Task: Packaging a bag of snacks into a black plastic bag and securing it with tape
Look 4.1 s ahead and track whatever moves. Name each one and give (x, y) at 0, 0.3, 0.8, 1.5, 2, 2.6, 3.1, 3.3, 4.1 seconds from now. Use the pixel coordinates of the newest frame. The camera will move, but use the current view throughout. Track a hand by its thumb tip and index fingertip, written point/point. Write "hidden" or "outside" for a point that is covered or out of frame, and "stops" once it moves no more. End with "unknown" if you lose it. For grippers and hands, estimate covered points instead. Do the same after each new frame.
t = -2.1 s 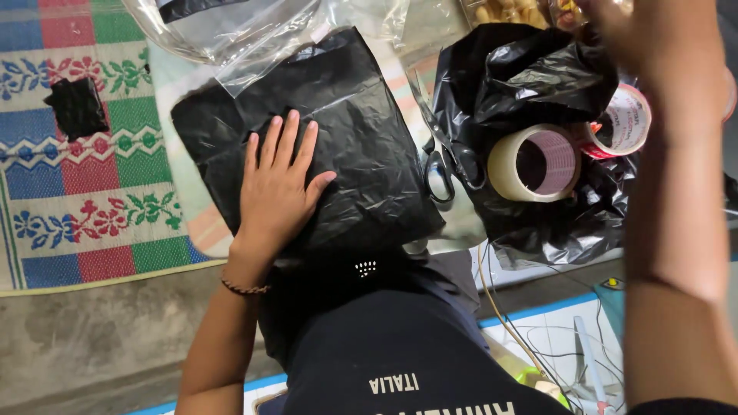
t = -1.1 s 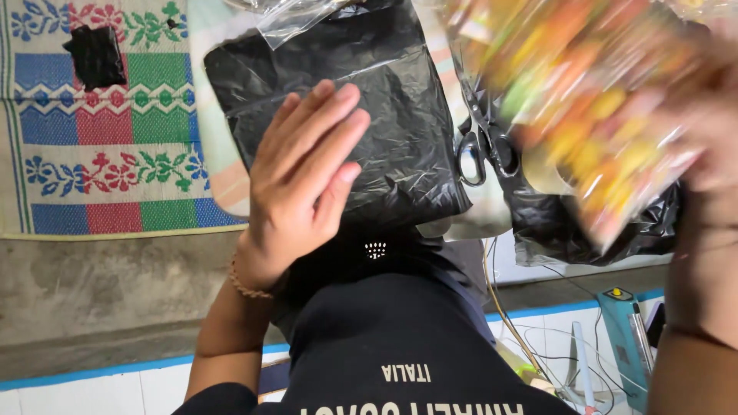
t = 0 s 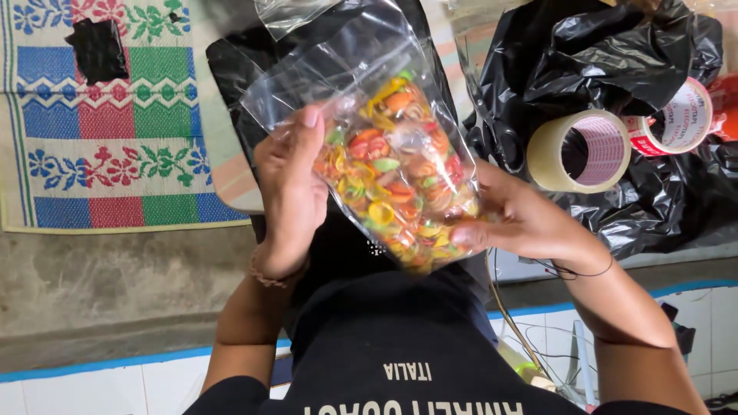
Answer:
clear bag of colorful snacks: (386, 167) (415, 199) (398, 150) (398, 152) (391, 130) (393, 118) (392, 120) (391, 120) (337, 82)
left hand: (314, 119)/(332, 112) (375, 165)/(393, 147) (378, 118)/(385, 95) (379, 158)/(384, 137) (341, 123)/(366, 123) (318, 139)/(361, 138) (371, 145)/(368, 89) (372, 147)/(368, 94) (338, 184)/(357, 173)
right hand: (455, 237)/(429, 175) (459, 188)/(434, 147) (451, 114)/(430, 99) (448, 121)/(423, 130) (488, 150)/(431, 126) (463, 87)/(423, 128) (477, 167)/(425, 132) (450, 156)/(425, 135) (375, 167)/(378, 167)

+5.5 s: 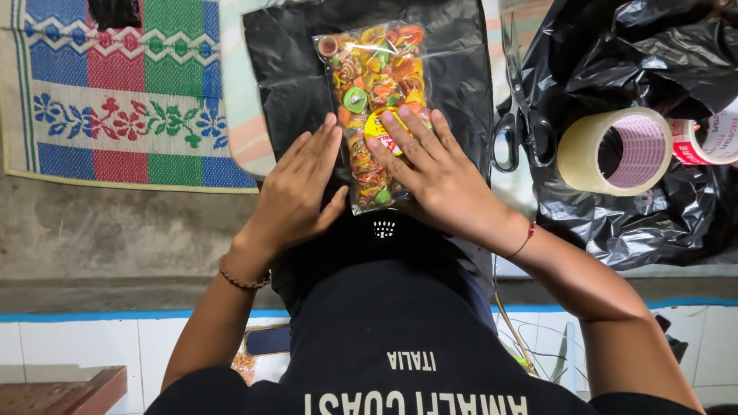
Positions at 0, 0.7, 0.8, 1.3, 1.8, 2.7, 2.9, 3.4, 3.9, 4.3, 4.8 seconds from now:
clear bag of colorful snacks: (376, 113) (383, 122) (383, 122) (383, 122) (393, 129) (361, 112) (364, 113) (387, 123) (381, 118) (354, 113) (375, 116)
flat black plastic bag: (369, 104) (369, 104) (371, 118) (362, 127) (371, 121) (353, 111) (356, 112) (357, 111) (381, 118) (373, 134) (377, 127)
left hand: (345, 183)/(338, 133) (268, 200)/(263, 188) (283, 199)/(287, 193) (317, 217)/(295, 177) (392, 213)/(387, 148) (410, 160)/(428, 151) (414, 162)/(430, 153) (414, 158)/(421, 134) (385, 182)/(382, 182) (283, 88)/(325, 83) (302, 53)/(319, 9)
right hand: (419, 164)/(370, 142) (464, 125)/(501, 108) (465, 126)/(499, 119) (452, 125)/(468, 91) (409, 137)/(409, 79) (424, 128)/(387, 102) (444, 141)/(427, 103) (474, 136)/(477, 128) (472, 158)/(461, 149) (366, 192)/(359, 105) (410, 169)/(368, 110)

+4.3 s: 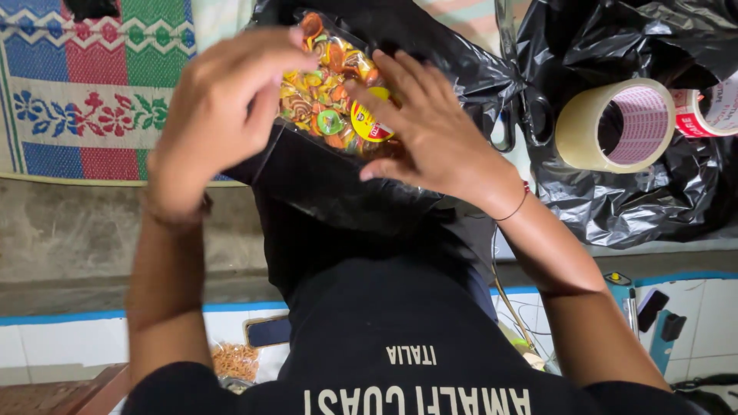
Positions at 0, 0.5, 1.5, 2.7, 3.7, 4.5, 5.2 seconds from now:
clear bag of colorful snacks: (344, 95) (367, 98) (386, 101) (389, 103) (389, 106) (389, 106) (399, 112)
flat black plastic bag: (363, 115) (369, 109) (373, 109) (377, 111) (376, 109) (372, 113) (382, 100)
left hand: (265, 68)/(309, 61) (285, 31)/outside (268, 107)/(239, 73) (273, 115)/(261, 125) (251, 141)/(242, 131) (261, 171)/(232, 134) (394, 177)/(402, 118)
right hand: (359, 178)/(348, 86) (405, 153)/(358, 90) (352, 150)/(378, 71) (358, 148)/(381, 74) (452, 121)/(474, 101) (473, 116)/(486, 97) (397, 121)/(408, 56)

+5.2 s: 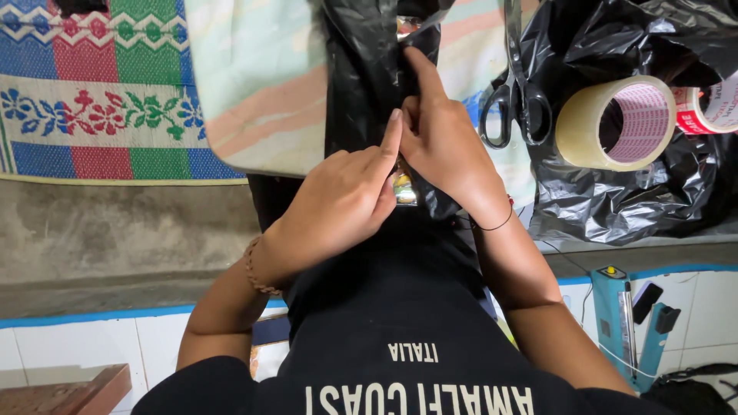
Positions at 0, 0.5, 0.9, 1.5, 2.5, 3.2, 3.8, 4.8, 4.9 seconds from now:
clear bag of colorful snacks: (398, 110) (398, 110) (390, 91) (374, 102) (358, 90) (351, 88) (350, 81) (403, 93) (403, 93)
flat black plastic bag: (381, 98) (381, 99) (380, 100) (368, 105) (355, 97) (351, 96) (352, 92) (373, 89) (372, 92)
left hand: (392, 176)/(401, 117) (391, 178)/(412, 124) (391, 188)/(420, 162) (234, 136)/(238, 108) (217, 109)/(199, 85) (217, 116)/(201, 95) (217, 129)/(192, 95) (326, 35)/outside (338, 38)/(342, 3)
right hand: (396, 119)/(407, 52) (408, 129)/(409, 57) (399, 125)/(398, 64) (416, 147)/(443, 76) (445, 173)/(377, 159) (447, 153)/(376, 148) (433, 183)/(389, 154) (428, 209)/(429, 204) (428, 210)/(431, 206)

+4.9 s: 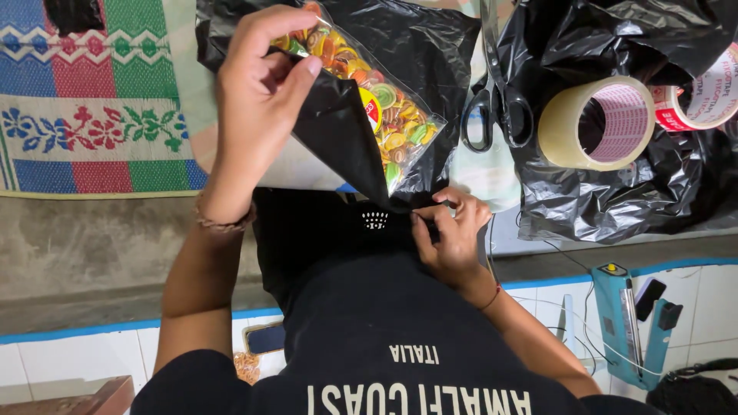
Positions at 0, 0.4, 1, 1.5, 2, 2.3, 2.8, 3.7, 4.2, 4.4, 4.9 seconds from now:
clear bag of colorful snacks: (363, 95) (363, 95) (363, 95) (363, 95) (363, 95) (363, 95) (337, 71) (291, 31) (291, 31) (346, 94) (340, 92)
left hand: (313, 54)/(313, 21) (334, 63)/(328, 24) (358, 92)/(364, 63) (360, 93)/(372, 67) (358, 92)/(350, 84) (349, 91)/(349, 75) (313, 67)/(316, 16) (358, 95)/(353, 39) (363, 126)/(377, 56) (360, 134)/(382, 97) (355, 133)/(362, 107)
right hand: (416, 216)/(419, 212) (455, 190)/(455, 195) (447, 49)/(480, 4) (463, 4)/outside (392, 82)/(409, 84) (359, 130)/(378, 134) (356, 144)/(357, 149) (338, 182)/(340, 164) (346, 207)/(341, 184) (372, 196)/(348, 180) (413, 160)/(396, 146)

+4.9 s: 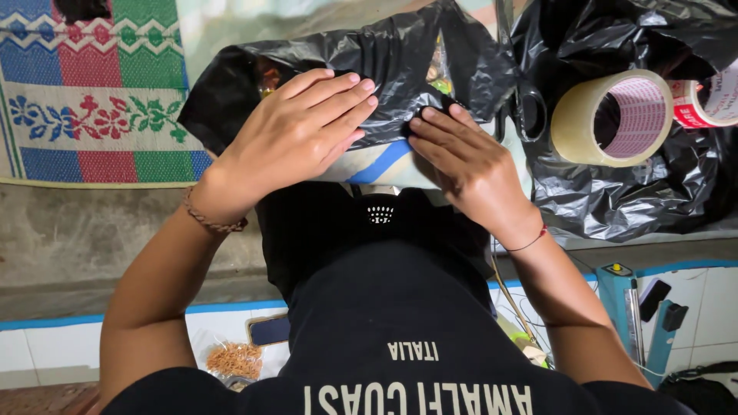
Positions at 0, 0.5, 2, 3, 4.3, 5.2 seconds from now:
flat black plastic bag: (352, 86) (367, 85) (374, 82) (374, 83) (369, 83) (367, 84)
roll of clear packing tape: (612, 118) (612, 118) (616, 115) (609, 116) (601, 108) (601, 108)
right hand: (424, 154)/(407, 139) (610, 166)/(596, 156) (645, 164)/(634, 170) (610, 173)/(612, 178) (583, 196)/(585, 193) (569, 207)/(573, 209)

